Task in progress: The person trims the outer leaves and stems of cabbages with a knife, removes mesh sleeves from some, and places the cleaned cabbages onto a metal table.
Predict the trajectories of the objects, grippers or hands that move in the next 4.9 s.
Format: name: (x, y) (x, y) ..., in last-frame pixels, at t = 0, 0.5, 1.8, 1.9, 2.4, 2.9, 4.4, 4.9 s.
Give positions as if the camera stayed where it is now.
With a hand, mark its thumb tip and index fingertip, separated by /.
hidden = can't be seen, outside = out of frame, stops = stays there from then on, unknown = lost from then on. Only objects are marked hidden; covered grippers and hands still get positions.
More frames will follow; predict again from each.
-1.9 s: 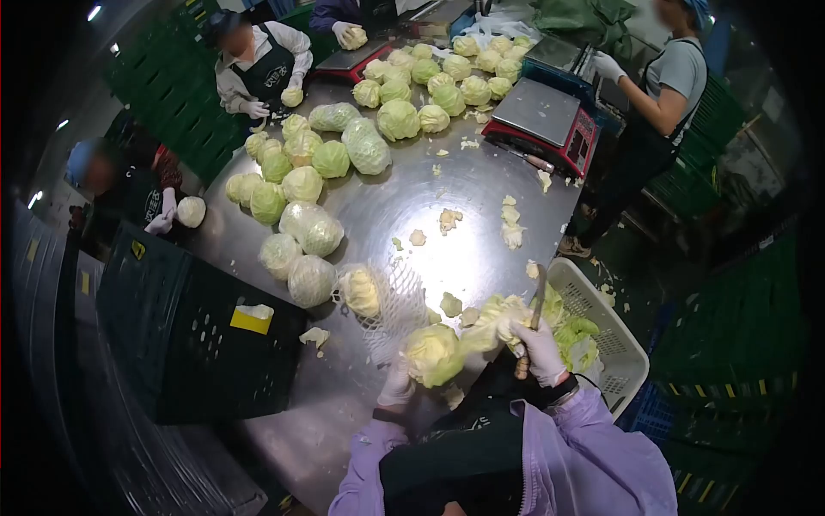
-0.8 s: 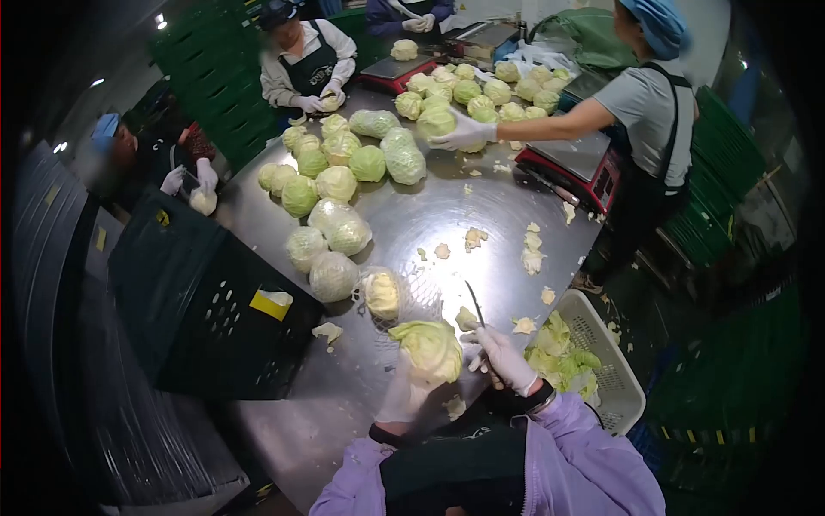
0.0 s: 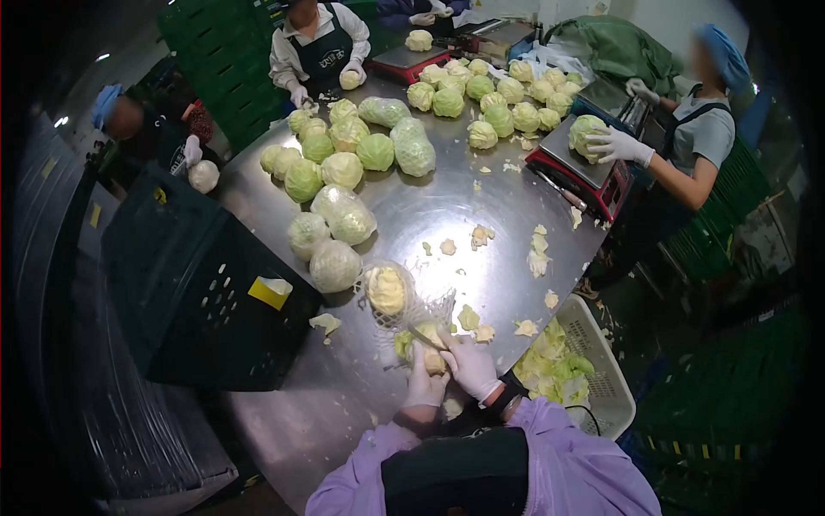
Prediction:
green cabbage: (427, 344) (426, 343) (447, 353) (442, 358) (457, 347) (442, 370) (445, 369) (463, 382)
curved knife: (432, 343) (474, 308) (512, 308) (549, 298) (506, 339) (503, 351) (528, 360) (573, 356)
loose cabbage leaves: hidden (461, 327) (488, 327) (514, 320) (563, 344) (563, 344) hidden hidden
small green cabbage leaf: hidden hidden hidden hidden hidden hidden (478, 367) (553, 353)
left hand: (412, 346)/(427, 342) (406, 348)/(424, 341) (452, 367)/(432, 335) (444, 376)/(427, 336) (462, 393)/(439, 339) (430, 380)/(444, 349) (418, 369)/(445, 354) (439, 374)/(468, 361)
right hand: (442, 357)/(442, 331) (480, 324)/(473, 313) (518, 328)/(508, 335) (548, 314)/(535, 325) (490, 367)/(482, 337) (488, 371)/(492, 350) (498, 369)/(504, 366) (565, 362)/(569, 351)

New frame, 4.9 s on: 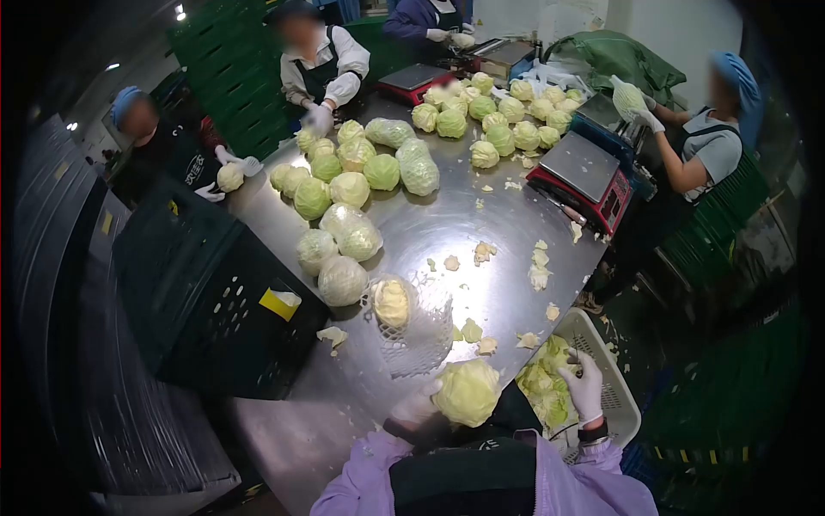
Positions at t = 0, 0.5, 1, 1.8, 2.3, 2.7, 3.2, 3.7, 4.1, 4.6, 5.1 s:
green cabbage: (467, 392) (484, 318) (502, 169) stops
curved knife: (574, 364) (504, 326) hidden hidden (459, 388) (458, 383) (471, 369) (486, 352) (486, 351) (483, 354) (475, 363)
pale yellow cabbage: (391, 302) (391, 302) (388, 296) (424, 358) (430, 379) (428, 374) (432, 378) (455, 368) (430, 372) (449, 393) (440, 378)
white mesh sleeve with plastic wrap: (419, 333) (419, 333) (421, 331) (575, 402) (562, 396) (562, 396) hidden hidden hidden hidden hidden
left hand: (442, 380)/(471, 369) (413, 335)/(412, 325) (408, 303)/(373, 284) (411, 363)/(414, 341) (443, 399)/(409, 364) (444, 389)/(410, 359) (447, 392)/(416, 361) (444, 401)/(431, 353) (413, 395)/(420, 349) (447, 422)/(429, 368) (449, 410)/(401, 362)
right hand: (566, 370)/(570, 359) (507, 305)/(484, 311) (419, 319)/(430, 298) (599, 403)/(610, 394) (469, 394)/(468, 383) (465, 391)/(467, 386) (460, 380)/(460, 375) (488, 362)/(464, 364) (470, 384)/(464, 355) (485, 369)/(461, 363) (474, 376)/(457, 361)

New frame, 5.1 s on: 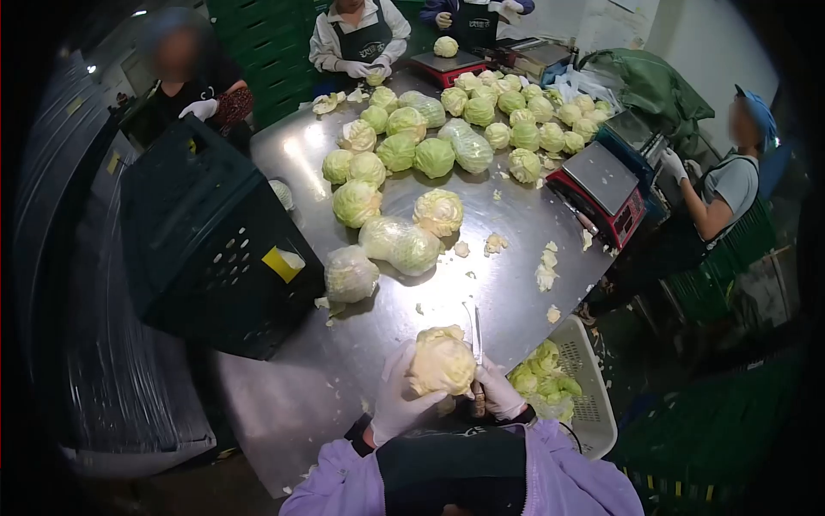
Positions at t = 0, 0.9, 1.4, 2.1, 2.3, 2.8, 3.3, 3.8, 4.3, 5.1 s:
curved knife: (477, 352) (482, 336) (468, 331) (453, 337) (470, 339) (462, 336) (466, 346) (464, 333) (497, 322) (464, 344)
pale yellow cabbage: (441, 362) (424, 344) (431, 349) (418, 345) (420, 344) (421, 349) (426, 346) (423, 348) (417, 348) (424, 355)
left hand: (445, 396)/(404, 341) (385, 345)/(419, 331) (404, 350)/(414, 333) (384, 351)/(412, 332) (381, 348)/(412, 332) (378, 347)/(412, 331) (396, 356)/(429, 331) (388, 354)/(407, 334) (378, 347)/(408, 332) (383, 346)/(416, 334)
right hand: (475, 365)/(458, 348) (452, 368)/(468, 333) (452, 347)/(456, 338) (439, 357)/(461, 339) (456, 351)/(466, 346) (446, 365)/(465, 336) (462, 357)/(466, 330) (462, 351)/(466, 340) (472, 342)/(480, 342) (464, 366)/(473, 353)

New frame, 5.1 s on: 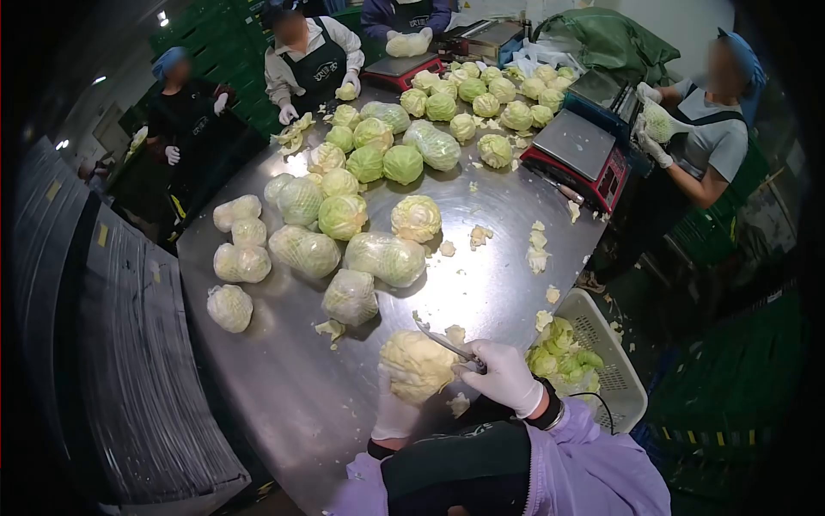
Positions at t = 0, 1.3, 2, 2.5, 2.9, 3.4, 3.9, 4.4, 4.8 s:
curved knife: (454, 348) (466, 345) (472, 334) (459, 341) (490, 326) (488, 335) (498, 245) (418, 195) (471, 207)
pale yellow cabbage: (418, 365) (418, 366) (419, 364) (420, 361) (407, 358) (459, 338) (482, 200) (466, 162) (466, 162)
plastic-wrapped cabbage: (349, 297) (349, 297) (349, 297) (349, 297) (349, 297) (349, 297) (349, 297) (308, 279) (262, 270)
cream cabbage with brownish leaves: (415, 218) (415, 218) (415, 218) (415, 218) (415, 218) (415, 218) (415, 218) (411, 218) (438, 212)
left hand: (376, 364)/(409, 345) (378, 371)/(407, 345) (380, 376)/(402, 348) (380, 370)/(403, 347) (431, 386)/(409, 351) (416, 367)/(416, 342) (374, 340)/(346, 320) (353, 299)/(339, 284) (458, 323)/(439, 293)
right hand: (458, 370)/(464, 355) (457, 368)/(466, 356) (460, 367)/(462, 359) (467, 363)/(467, 351) (483, 350)/(486, 338) (485, 332)/(464, 327) (498, 213)/(487, 214) (406, 213)/(415, 195) (454, 206)/(455, 202)

